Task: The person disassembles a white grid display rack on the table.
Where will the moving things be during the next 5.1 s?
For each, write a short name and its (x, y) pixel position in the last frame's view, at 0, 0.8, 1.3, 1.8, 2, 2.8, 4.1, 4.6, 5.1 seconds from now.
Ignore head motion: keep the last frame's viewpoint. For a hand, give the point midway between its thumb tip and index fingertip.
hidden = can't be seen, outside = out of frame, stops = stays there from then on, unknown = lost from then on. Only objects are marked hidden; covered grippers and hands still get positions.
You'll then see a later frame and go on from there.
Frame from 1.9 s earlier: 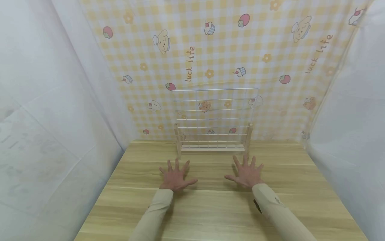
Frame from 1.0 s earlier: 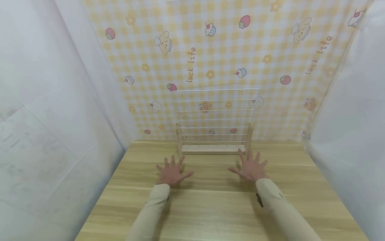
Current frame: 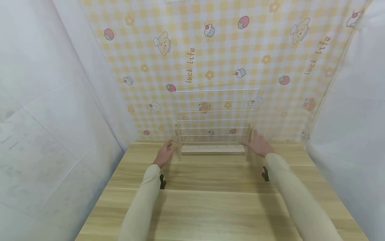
white wire grid panel: (214, 120) (214, 120) (214, 121) (213, 125) (213, 127) (211, 129) (212, 126) (213, 113) (213, 103)
wooden rack stand: (213, 149) (213, 149) (213, 151) (212, 155) stops
left hand: (171, 143) (175, 127) (175, 129) (173, 138) (172, 142) (172, 145) stops
right hand: (247, 135) (246, 126) (245, 127) (244, 126) (243, 126) (222, 122) (223, 120) (225, 108) (228, 97)

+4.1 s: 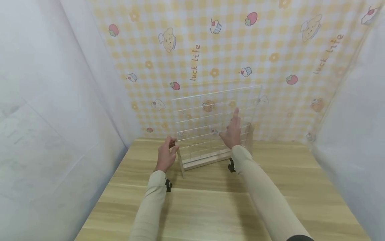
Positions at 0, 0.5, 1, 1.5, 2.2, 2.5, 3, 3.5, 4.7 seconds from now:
white wire grid panel: (216, 125) (217, 112) (218, 102) (224, 94) (236, 104) (239, 114) (244, 131) (243, 148) (250, 173)
left hand: (175, 144) (176, 144) (176, 144) (176, 143) (177, 143) (177, 143) (176, 145) (176, 149) (177, 163)
right hand: (227, 119) (230, 107) (233, 96) (241, 85) (258, 93) (260, 101) (258, 116) (257, 130) (254, 152)

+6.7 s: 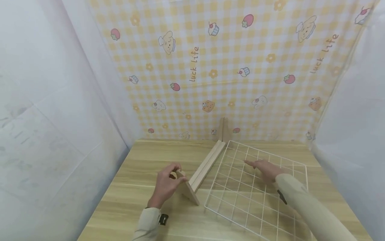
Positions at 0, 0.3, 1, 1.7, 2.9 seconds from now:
white wire grid panel: (257, 190) (258, 190) (255, 184) (254, 179) (253, 177)
left hand: (183, 177) (186, 179) (192, 182) stops
right hand: (255, 169) (253, 170) (248, 167) (245, 162) (246, 164)

